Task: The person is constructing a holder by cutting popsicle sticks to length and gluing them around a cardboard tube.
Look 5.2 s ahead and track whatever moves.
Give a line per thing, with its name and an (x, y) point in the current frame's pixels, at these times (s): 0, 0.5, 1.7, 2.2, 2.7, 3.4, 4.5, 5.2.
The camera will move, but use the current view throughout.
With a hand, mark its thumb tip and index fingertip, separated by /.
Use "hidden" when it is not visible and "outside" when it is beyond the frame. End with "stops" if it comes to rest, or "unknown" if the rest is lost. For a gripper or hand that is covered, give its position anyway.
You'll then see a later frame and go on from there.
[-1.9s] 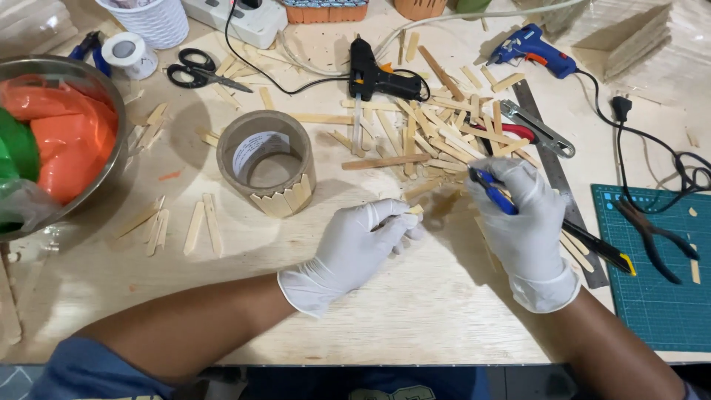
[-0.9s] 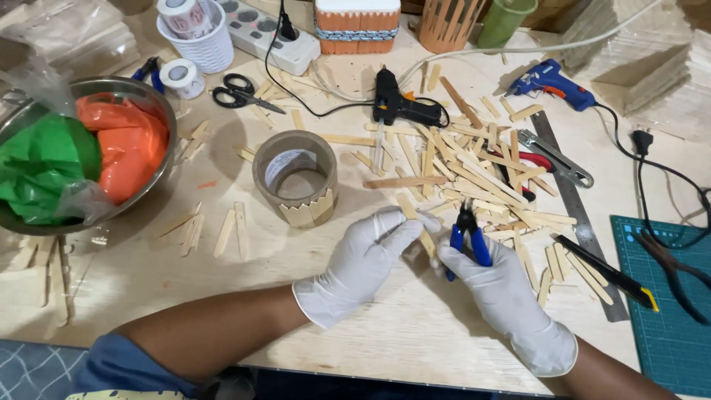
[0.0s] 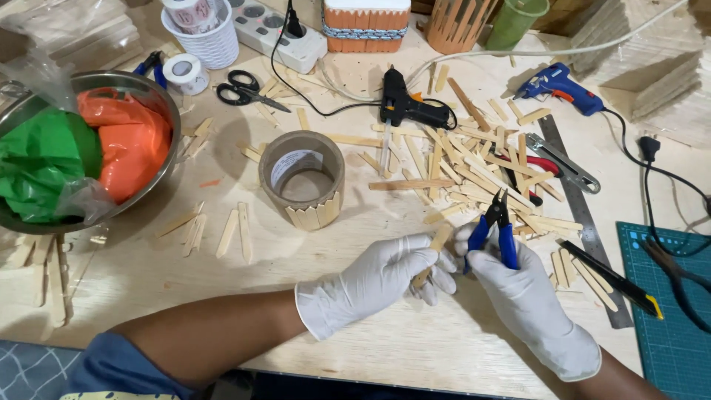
blue-handled flush cutters: (494, 223) (492, 245) (461, 245) (451, 250) (448, 250) (447, 250) (448, 253) (453, 254)
wooden popsicle stick: (431, 257) (452, 262) (415, 233) (419, 240) (421, 241) (419, 243) (421, 243) (426, 246)
left hand: (436, 252)/(451, 272) (451, 262)/(456, 279) (416, 239)/(421, 253) (422, 246)/(431, 252) (425, 250)/(432, 253) (422, 247)/(428, 251) (423, 248)/(428, 256) (426, 255)/(439, 255)
right hand: (473, 253)/(457, 237) (453, 247)/(457, 234) (483, 262)/(442, 273) (469, 267)/(456, 277) (466, 267)/(454, 277) (459, 268)/(449, 270) (463, 272)/(446, 268) (468, 269)/(456, 271)

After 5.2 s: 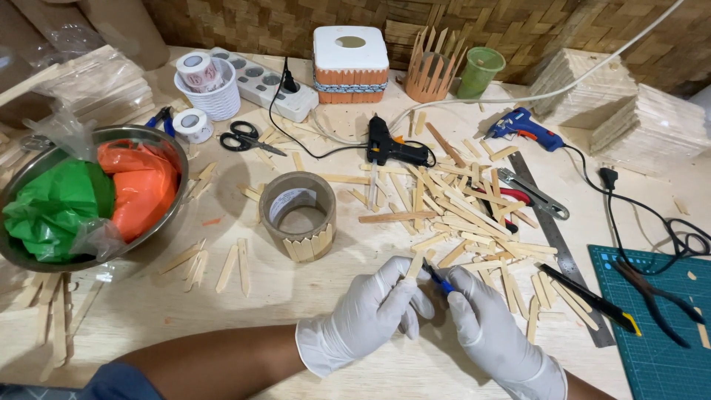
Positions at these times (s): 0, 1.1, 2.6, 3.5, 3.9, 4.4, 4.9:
left hand: (413, 280)/(425, 280) (417, 289)/(421, 300) (412, 283)/(417, 295) (411, 288)/(419, 296) (413, 285)/(417, 295) (413, 284)/(416, 294) (412, 291)/(418, 301)
right hand: (453, 292)/(444, 296) (444, 287)/(450, 297) (445, 284)/(430, 261) (445, 283)/(432, 263) (446, 287)/(431, 263) (444, 286)/(431, 268) (443, 288)/(440, 292)

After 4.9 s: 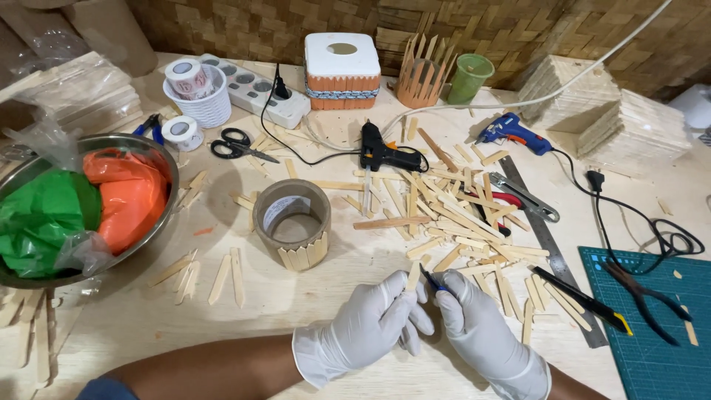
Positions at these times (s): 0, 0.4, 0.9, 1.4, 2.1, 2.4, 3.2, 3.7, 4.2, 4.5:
blue-handled flush cutters: (434, 283) (438, 284) (434, 278) (437, 282) (459, 258) (456, 261) (431, 287) stops
wooden popsicle stick: (412, 281) (414, 284) (412, 281) (418, 287) (397, 270) (406, 259) (404, 273) stops
left hand: (409, 297)/(416, 307) (415, 297)/(421, 308) (413, 291)/(416, 304) (421, 301)/(419, 311) (388, 250)/(411, 284) (402, 263)/(405, 281) (410, 288)/(408, 287) (409, 283)/(412, 297) stops
right hand: (440, 293)/(436, 297) (442, 294)/(437, 292) (440, 291)/(428, 273) (441, 291)/(437, 296) (471, 256)/(433, 271) (470, 262)/(430, 263) (440, 300)/(432, 299) (440, 300)/(427, 292) stops

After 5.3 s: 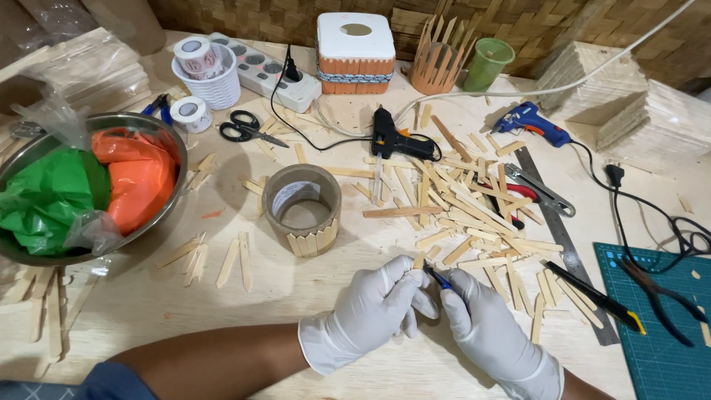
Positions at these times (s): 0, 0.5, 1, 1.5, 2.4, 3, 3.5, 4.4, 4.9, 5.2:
blue-handled flush cutters: (439, 278) (445, 288) (438, 279) (437, 278) (439, 281) (443, 284) (441, 280) (442, 280) (474, 276) (480, 278)
wooden popsicle stick: (418, 263) (419, 270) (416, 264) (416, 263) (417, 270) (420, 271) (420, 268) (426, 275) (428, 277) (438, 289)
left hand: (417, 273)/(423, 290) (419, 280)/(425, 294) (415, 276)/(422, 286) (414, 273)/(422, 285) (417, 277)/(425, 290) (421, 280)/(427, 293) (419, 278)/(428, 289) (425, 285)/(430, 297) (428, 288)/(422, 305) (435, 298)/(437, 311)
right hand: (446, 293)/(447, 298) (443, 295)/(444, 296) (446, 293)/(434, 278) (450, 293)/(434, 270) (450, 294)/(436, 274) (446, 294)/(440, 284) (443, 291)/(437, 278) (446, 286)/(446, 283) (449, 284)/(445, 273) (448, 286)/(448, 281)

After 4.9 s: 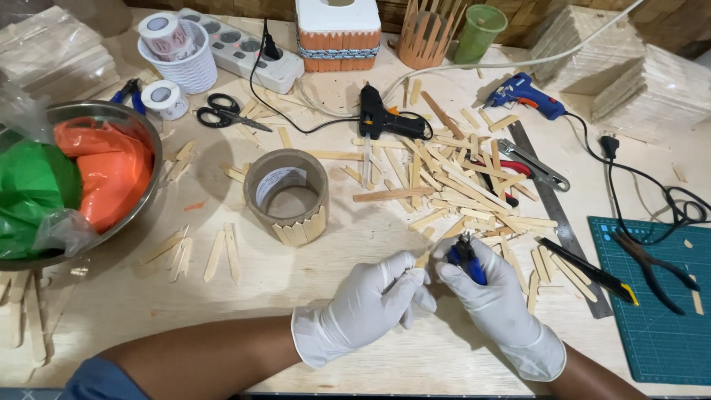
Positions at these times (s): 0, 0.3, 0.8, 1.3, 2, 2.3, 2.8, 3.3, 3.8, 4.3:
blue-handled flush cutters: (467, 258) (473, 261) (445, 256) (435, 265) (433, 263) (433, 264) (435, 271) (471, 241) (476, 240) (510, 220)
wooden popsicle stick: (420, 262) (430, 273) (416, 255) (414, 254) (416, 259) (418, 259) (422, 265) (427, 268) (423, 289) (450, 258)
left hand: (420, 273)/(414, 290) (427, 283)/(430, 296) (418, 268)/(415, 268) (416, 267)/(409, 270) (419, 272)/(412, 270) (420, 273)/(414, 271) (424, 276)/(417, 281) (427, 277)/(418, 286) (425, 263)/(439, 287) (427, 263)/(429, 286)
right hand: (441, 267)/(438, 256) (440, 270)/(441, 265) (459, 257)/(431, 257) (445, 277)/(429, 257) (445, 277)/(429, 258) (445, 277)/(433, 265) (442, 280)/(439, 274) (446, 260)/(440, 247) (454, 254)/(448, 256) (484, 227)/(481, 231)

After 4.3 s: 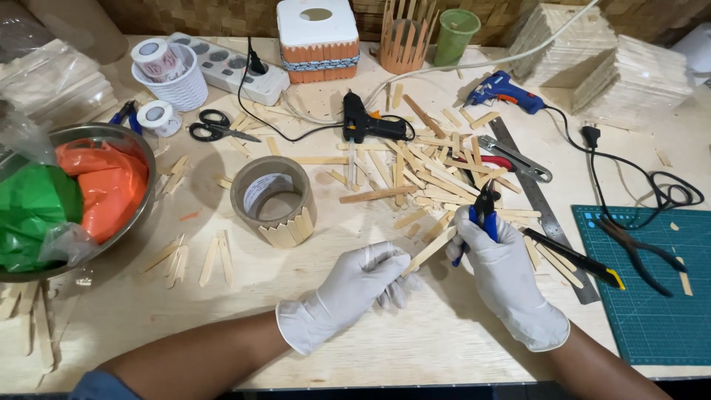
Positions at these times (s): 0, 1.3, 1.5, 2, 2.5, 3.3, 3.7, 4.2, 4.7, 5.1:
blue-handled flush cutters: (483, 211) (416, 261) (417, 262) (432, 260) (440, 258) (435, 257) (435, 260) (450, 244) (445, 264) (470, 252)
wooden popsicle stick: (429, 251) (370, 213) (370, 213) (378, 218) (400, 240) (404, 243) (408, 243) (413, 250) (405, 243) (416, 257)
left hand: (407, 257)/(411, 280) (379, 237)/(372, 243) (379, 239)/(374, 242) (385, 245)/(382, 243) (398, 265)/(399, 263) (402, 268)/(402, 264) (404, 271)/(400, 267) (403, 278)/(401, 272) (402, 272)/(399, 265) (401, 287)/(403, 286)
right hand: (459, 220)/(457, 224) (421, 270)/(415, 280) (422, 271)/(413, 278) (423, 270)/(420, 271) (420, 270)/(421, 276) (420, 275)/(425, 287) (421, 274)/(425, 285) (432, 258)/(430, 262) (417, 270)/(417, 265) (448, 246)/(447, 248)

